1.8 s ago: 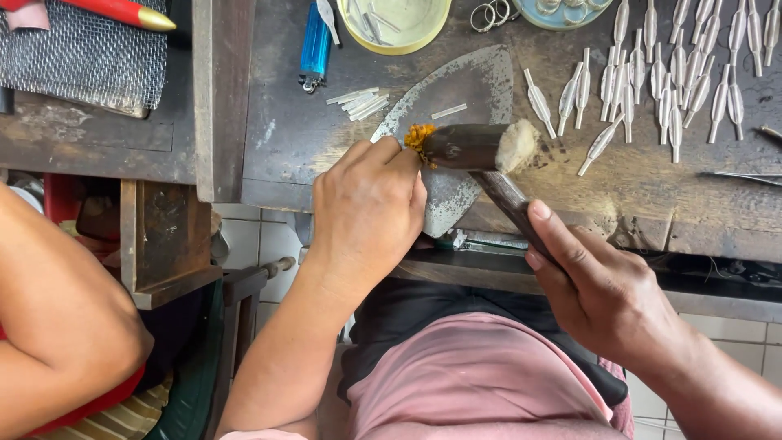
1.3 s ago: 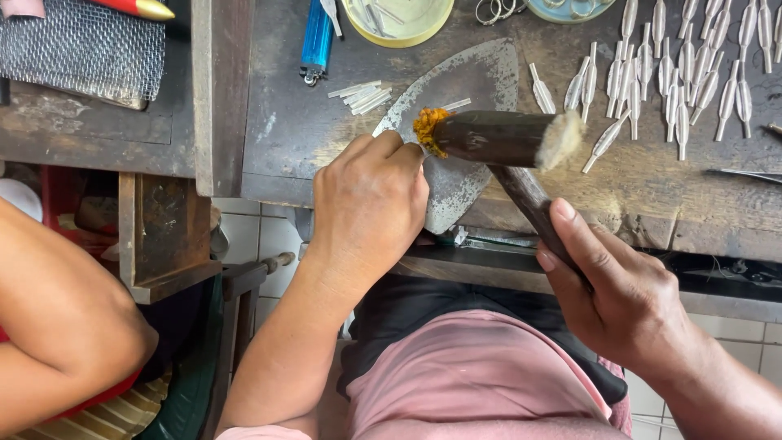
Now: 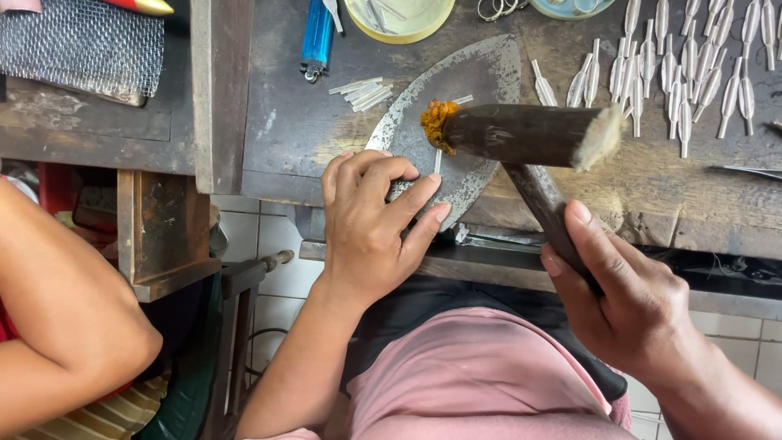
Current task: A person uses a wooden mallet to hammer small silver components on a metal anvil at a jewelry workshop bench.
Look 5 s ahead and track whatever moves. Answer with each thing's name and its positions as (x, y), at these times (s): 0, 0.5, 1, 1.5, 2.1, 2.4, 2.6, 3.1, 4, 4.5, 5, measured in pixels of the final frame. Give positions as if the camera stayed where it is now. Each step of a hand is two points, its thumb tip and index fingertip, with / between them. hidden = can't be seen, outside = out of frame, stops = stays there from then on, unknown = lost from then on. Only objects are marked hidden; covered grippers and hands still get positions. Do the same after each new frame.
wooden mallet with orange wrap: (524, 166) (498, 172) (490, 189) (487, 163) (494, 173) (493, 189) (489, 200) (488, 156) (532, 169) (561, 132) (547, 152)
small flat silver strip: (437, 163) (434, 172) (435, 168) (436, 164) (432, 176) (432, 172) (433, 169) (433, 163) (451, 168) (461, 171) (443, 153)
left hand: (443, 199)/(435, 185) (442, 202)/(432, 185) (427, 196)/(420, 196) (446, 206)/(435, 180) (442, 207)/(432, 187) (434, 204)/(425, 197) (428, 201)/(417, 200) (442, 204)/(431, 189) (458, 234)/(454, 237) (447, 144)/(438, 149) (463, 192)/(448, 167)
right hand: (554, 257)/(572, 213) (542, 265)/(551, 216) (536, 276)/(537, 223) (537, 258)/(542, 202) (541, 268)/(546, 216) (539, 275)/(543, 226) (538, 280)/(542, 233) (531, 252)/(537, 198) (560, 272)/(584, 221) (588, 251)/(639, 181) (578, 250)/(599, 188)

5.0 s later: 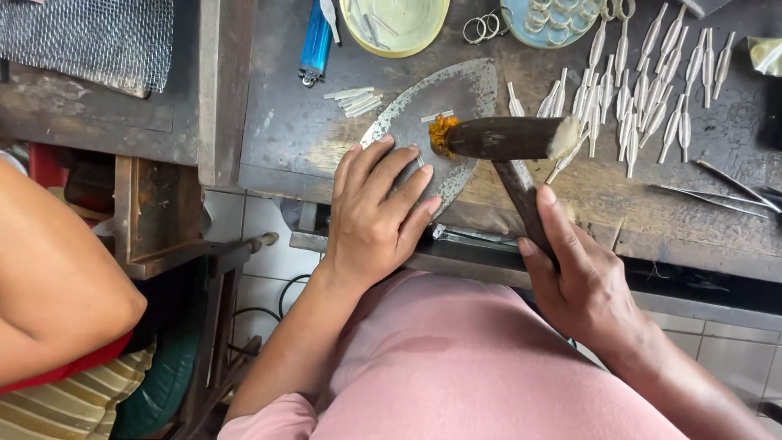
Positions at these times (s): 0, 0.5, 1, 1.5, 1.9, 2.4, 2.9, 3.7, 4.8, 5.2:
wooden mallet with orange wrap: (511, 165) (469, 163) (471, 177) (467, 197) (467, 205) (515, 167) (526, 166) (576, 165) (560, 160) (494, 173)
small flat silver strip: (436, 116) (436, 116) (436, 116) (436, 116) (436, 116) (436, 116) (436, 116) (436, 116) (407, 156) (402, 167)
left hand: (436, 196)/(426, 174) (425, 193)/(416, 179) (408, 187)/(403, 180) (404, 188)/(403, 184) (404, 191)/(402, 192) (443, 215)/(426, 178) (443, 234)/(437, 204) (377, 92)/(380, 81) (406, 177)/(404, 163) (389, 182)/(384, 177)
right hand: (531, 251)/(549, 200) (502, 239)/(509, 191) (501, 247)/(507, 200) (502, 264)/(505, 218) (503, 268)/(505, 223) (513, 260)/(534, 207) (514, 260)/(543, 208) (534, 257)/(594, 200) (529, 256)/(579, 200) (519, 252)/(535, 209)

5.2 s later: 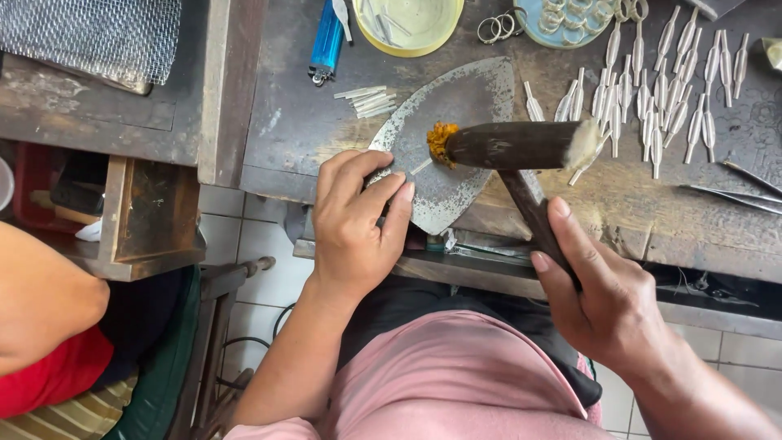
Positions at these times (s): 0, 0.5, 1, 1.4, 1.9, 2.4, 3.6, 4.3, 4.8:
wooden mallet with orange wrap: (517, 175) (496, 175) (491, 183) (469, 194) (518, 185) (527, 182) (498, 172) (500, 183) (481, 193)
small flat silver strip: (419, 167) (416, 172) (413, 172) (428, 181) (446, 194) hidden (430, 172) (427, 170) (438, 165)
left hand: (406, 182)/(401, 177) (405, 181)/(399, 180) (399, 181)/(397, 185) (399, 180)/(397, 185) (456, 234)/(436, 203) (431, 175)/(432, 182) (410, 172)/(414, 171) (398, 176)/(408, 169) (390, 181)/(404, 169)
right hand: (547, 260)/(565, 211) (529, 256)/(542, 205) (523, 263)/(533, 212) (513, 265)/(515, 215) (546, 268)/(564, 219) (553, 268)/(576, 218) (529, 258)/(543, 200) (530, 264)/(539, 211) (522, 269)/(529, 217)

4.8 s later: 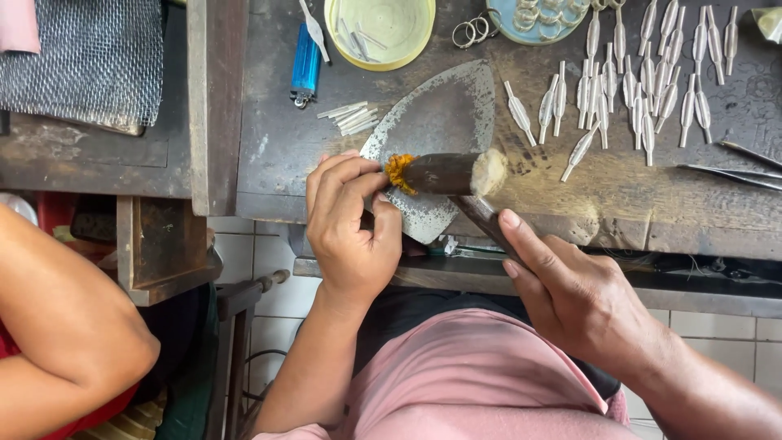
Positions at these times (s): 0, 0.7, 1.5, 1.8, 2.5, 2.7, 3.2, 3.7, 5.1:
wooden mallet with orange wrap: (466, 197) (556, 152) (486, 166) (489, 171) (501, 164) (527, 150) (506, 153) (473, 158) (510, 175)
small flat silver strip: (419, 173) (434, 163) (411, 157) (406, 160) (414, 158) (426, 163) (418, 158) (418, 158) (433, 173)
left hand: (372, 195)/(385, 182) (419, 170)/(424, 169) (412, 182)/(404, 169) (408, 180)/(401, 175) (417, 189)/(404, 192) (444, 216)/(428, 213) (430, 194)/(416, 178) (412, 188)/(406, 186) (460, 234)/(435, 194)
right hand: (515, 269)/(515, 218) (573, 251)/(603, 194) (529, 242)/(536, 190) (527, 245)/(532, 190) (537, 246)/(546, 189) (556, 239)/(574, 187) (543, 243)/(554, 187) (517, 244)/(519, 185) (545, 263)/(559, 207)

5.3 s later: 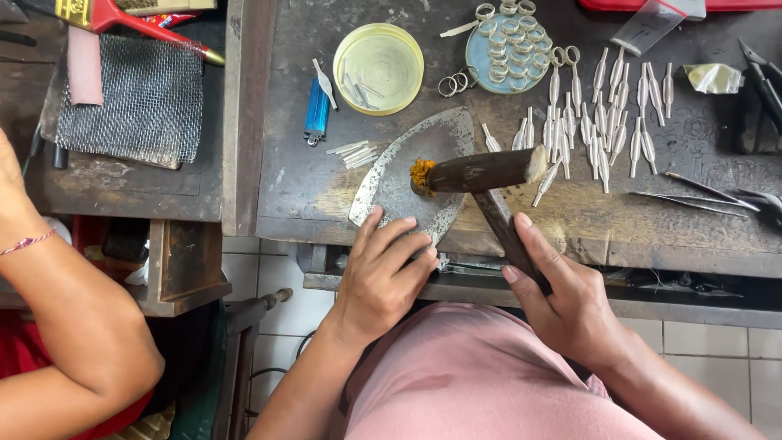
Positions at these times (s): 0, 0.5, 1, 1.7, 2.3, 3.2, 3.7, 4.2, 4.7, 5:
wooden mallet with orange wrap: (486, 196) (472, 157) (460, 149) (481, 206) (486, 207) (416, 209) (410, 205) (393, 230) (425, 169) (448, 182)
small flat silver strip: (434, 222) (467, 273) hidden hidden hidden (442, 251) (442, 241) (428, 221) (416, 203) (409, 194)
left hand: (437, 260)/(430, 258) (462, 280)/(464, 276) (430, 251)/(434, 252) (398, 199)/(392, 220) (399, 200)/(391, 221) (431, 249)/(436, 256) (437, 243)/(424, 259) (453, 239)/(447, 235) (414, 227)/(419, 223) (393, 206)/(397, 210)
right hand: (513, 275)/(526, 222) (477, 272)/(500, 186) (480, 250)/(500, 183) (517, 270)/(523, 229) (514, 269)/(521, 227) (457, 263)/(455, 224) (459, 251)/(462, 216) (467, 255)/(454, 228) (466, 243)/(480, 190) (486, 255)/(497, 205)

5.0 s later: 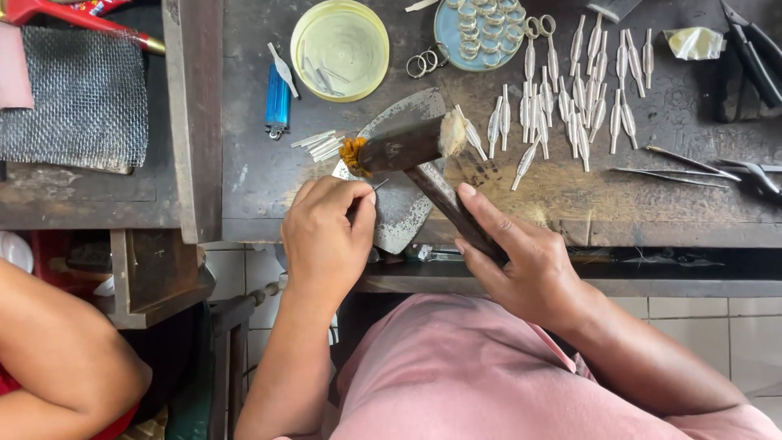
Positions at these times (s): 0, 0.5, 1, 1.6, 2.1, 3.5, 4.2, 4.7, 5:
wooden mallet with orange wrap: (419, 170) (446, 186) (431, 188) (454, 171) (473, 158) (474, 160) (464, 164) (443, 164) (419, 171)
small flat silver strip: (380, 185) (378, 185) (381, 181) (383, 178) (387, 184) (377, 167) (376, 171) (374, 176) (376, 185)
left hand: (363, 198)/(368, 202) (364, 189)/(365, 197) (368, 190)/(360, 204) (368, 182)/(369, 189) (384, 202)/(383, 205) (399, 206)/(388, 188) (402, 211)/(384, 190) (393, 210)/(379, 195) (370, 204)/(367, 200)
right hand: (464, 245)/(472, 193) (485, 255)/(490, 207) (479, 254)/(472, 209) (488, 245)/(497, 201) (496, 248)/(515, 187) (509, 246)/(519, 194) (502, 246)/(508, 194) (489, 248)/(490, 198) (464, 247)/(451, 197)

